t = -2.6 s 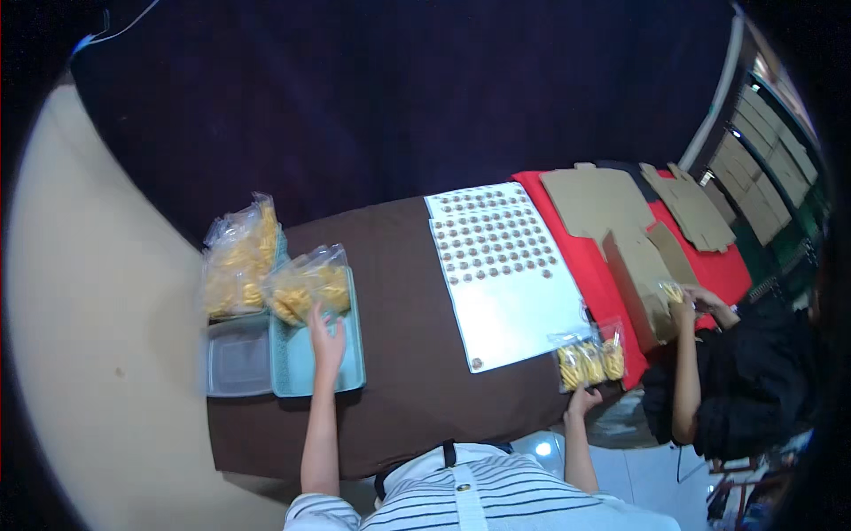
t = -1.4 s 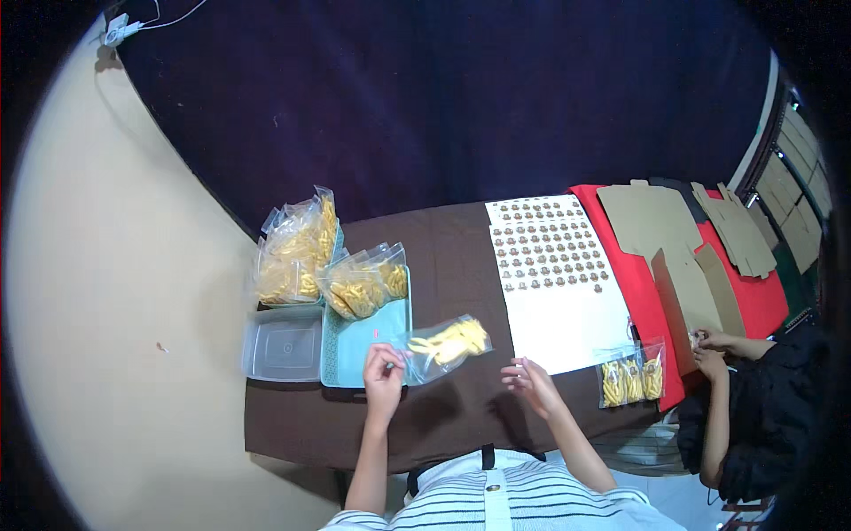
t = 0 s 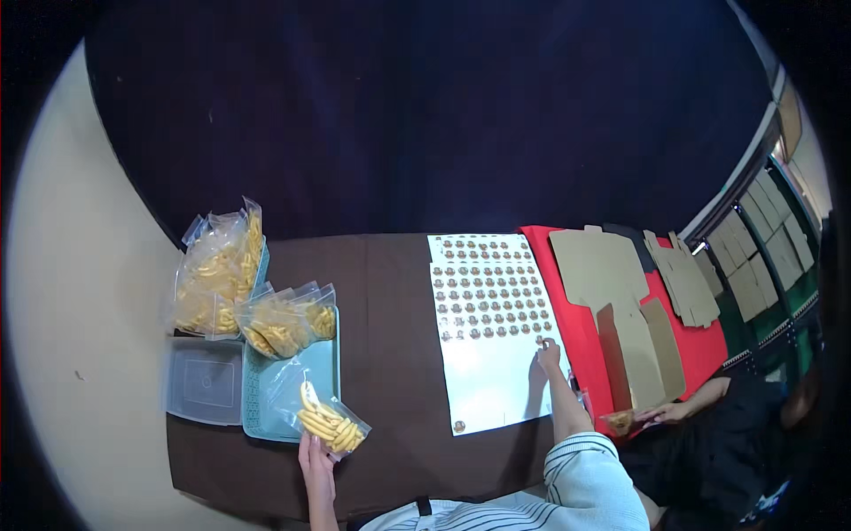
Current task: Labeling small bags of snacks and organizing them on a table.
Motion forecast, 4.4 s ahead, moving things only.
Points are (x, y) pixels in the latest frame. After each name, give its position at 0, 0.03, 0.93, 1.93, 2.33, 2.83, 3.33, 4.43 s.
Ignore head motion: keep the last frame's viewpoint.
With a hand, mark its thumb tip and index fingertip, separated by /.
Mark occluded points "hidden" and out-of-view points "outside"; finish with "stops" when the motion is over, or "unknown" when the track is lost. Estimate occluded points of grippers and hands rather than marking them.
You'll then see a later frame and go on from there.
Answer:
clear zip bag of yellow snack sticks: (323, 419) (322, 419) (380, 402) (382, 411) (391, 409) (407, 415) (423, 436) (424, 446)
round brown logo sticker: (540, 340) (540, 340) (542, 337) (543, 336) (550, 341) (494, 435) (457, 511) (439, 508)
left hand: (313, 438)/(313, 420) (316, 436)/(316, 418) (370, 425)/(369, 409) (371, 435)/(370, 416) (378, 435)/(376, 416) (393, 442)/(400, 416) (416, 454)/(419, 433) (420, 460)/(422, 438)
right hand: (540, 348)/(545, 340) (542, 347)/(547, 338) (541, 346)/(546, 336) (531, 349)/(537, 333) (540, 340)/(542, 337) (497, 401)/(497, 397) (459, 453)/(460, 445) (443, 456)/(453, 448)

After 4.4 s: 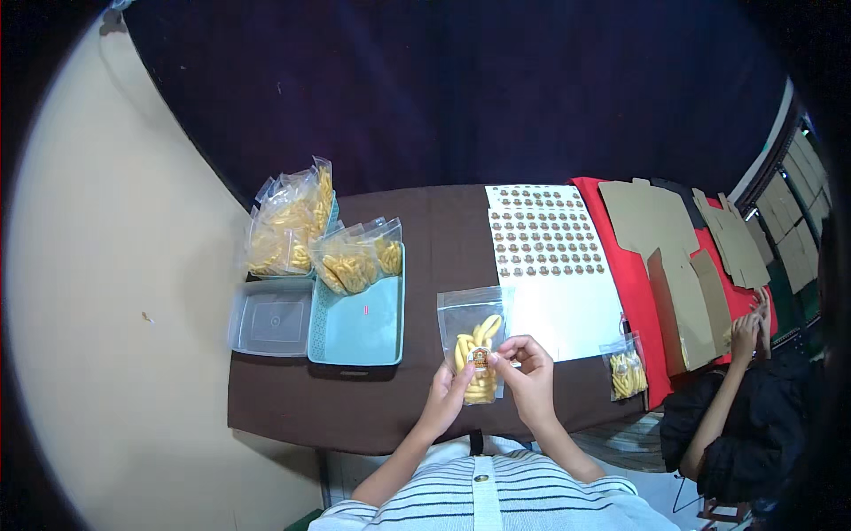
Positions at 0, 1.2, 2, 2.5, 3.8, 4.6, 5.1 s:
clear zip bag of yellow snack sticks: (475, 346) (471, 347) (472, 355) (471, 350) (479, 351) (477, 352) (457, 341)
round brown logo sticker: (480, 357) (476, 360) (476, 378) (474, 360) (482, 366) (468, 358) (460, 353)
left hand: (470, 365)/(473, 348) (464, 363)/(468, 348) (464, 384)/(465, 358) (466, 369)/(462, 336) (476, 366)/(476, 352) (471, 362)/(472, 350) (448, 350)/(454, 342)
right hand: (492, 359)/(501, 351) (487, 357)/(498, 353) (487, 374)/(506, 339) (490, 363)/(494, 351) (489, 362)/(496, 351) (483, 362)/(490, 352) (493, 351)/(494, 335)

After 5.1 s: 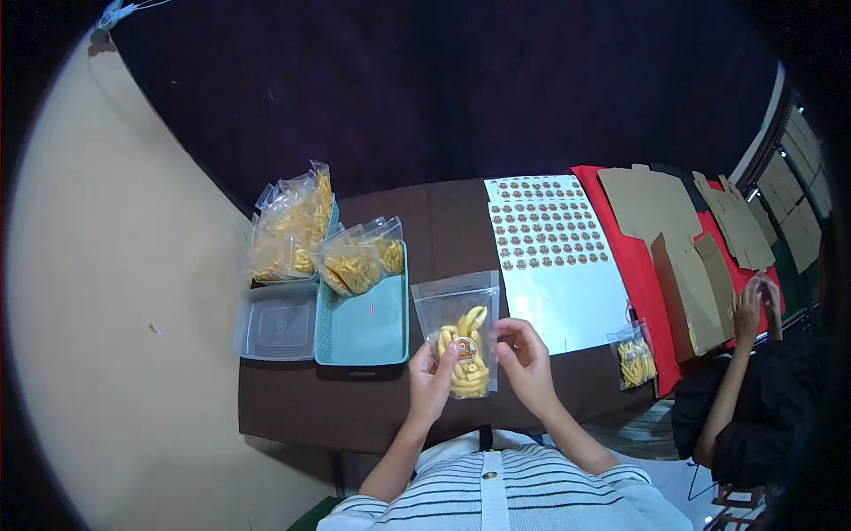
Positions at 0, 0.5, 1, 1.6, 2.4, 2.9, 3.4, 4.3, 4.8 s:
clear zip bag of yellow snack sticks: (460, 337) (475, 347) (480, 341) (479, 340) (481, 338) (484, 336) (493, 336) (485, 340) (484, 344)
round brown logo sticker: (464, 349) (476, 356) (484, 347) (481, 348) (483, 346) (488, 344) (499, 341) (492, 350) (487, 357)
left hand: (451, 346)/(458, 338) (462, 350)/(469, 341) (476, 357)/(475, 337) (466, 354)/(470, 336) (470, 354)/(468, 330) (480, 360)/(484, 348) (484, 362)/(489, 345) (483, 361)/(480, 335) (479, 364)/(478, 339)

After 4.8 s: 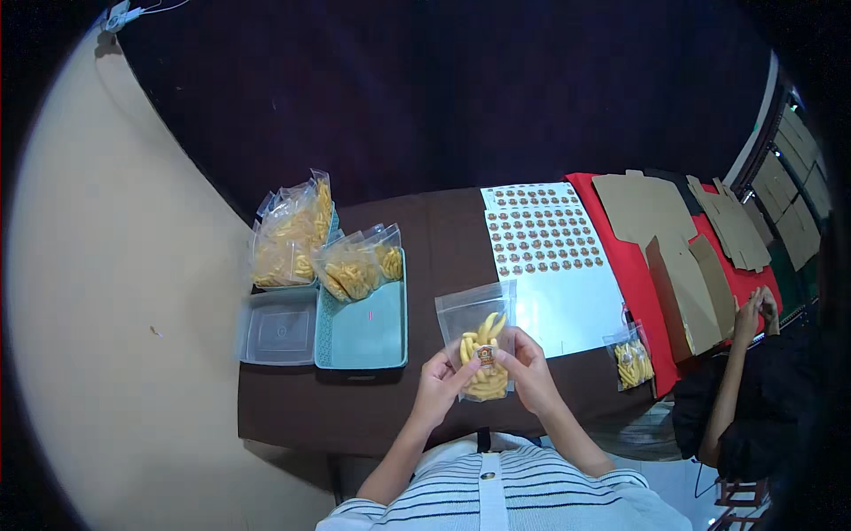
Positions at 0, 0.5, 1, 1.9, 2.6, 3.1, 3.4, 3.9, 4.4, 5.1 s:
clear zip bag of yellow snack sticks: (480, 342) (481, 348) (473, 352) (469, 355) (478, 359) (475, 371) (473, 385) (454, 374) (464, 382) (442, 369)
round brown logo sticker: (484, 356) (484, 362) (479, 362) (471, 362) (478, 370) (477, 383) (476, 391) (446, 382) (457, 391) (431, 380)
left hand: (476, 362)/(474, 339) (475, 367)/(475, 344) (473, 357)/(469, 347) (463, 355)/(466, 347) (440, 350)/(436, 329) (462, 358)/(461, 353) (470, 361)/(468, 356) (439, 342)/(435, 343) (457, 358)/(452, 357) (424, 336)/(420, 341)
right hand: (496, 353)/(493, 337) (490, 350)/(487, 341) (481, 354)/(480, 348) (476, 363)/(477, 351) (489, 368)/(487, 348) (488, 369)/(490, 348) (484, 367)/(488, 361) (485, 366)/(496, 362) (472, 368)/(476, 358) (474, 371)/(484, 365)

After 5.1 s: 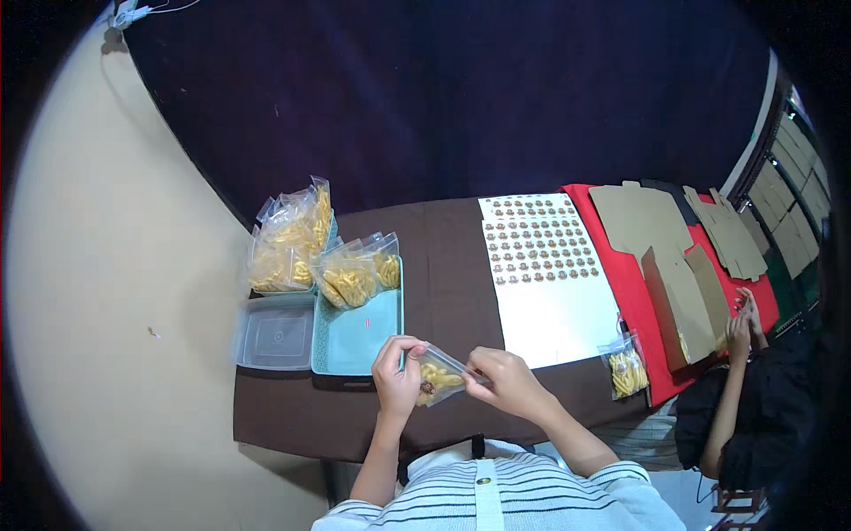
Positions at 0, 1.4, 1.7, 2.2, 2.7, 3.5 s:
clear zip bag of yellow snack sticks: (437, 377) (466, 372) (463, 389) (454, 383) (450, 374) (454, 381)
left hand: (421, 344)/(417, 349) (453, 362)/(455, 359) (461, 370)/(460, 370) (447, 359)/(445, 366) (435, 352)/(435, 361) (448, 363)/(443, 366)
right hand: (469, 379)/(479, 373) (483, 359)/(493, 353) (471, 378)/(482, 372) (468, 383)/(478, 375) (476, 386)/(482, 378) (465, 382)/(475, 376)

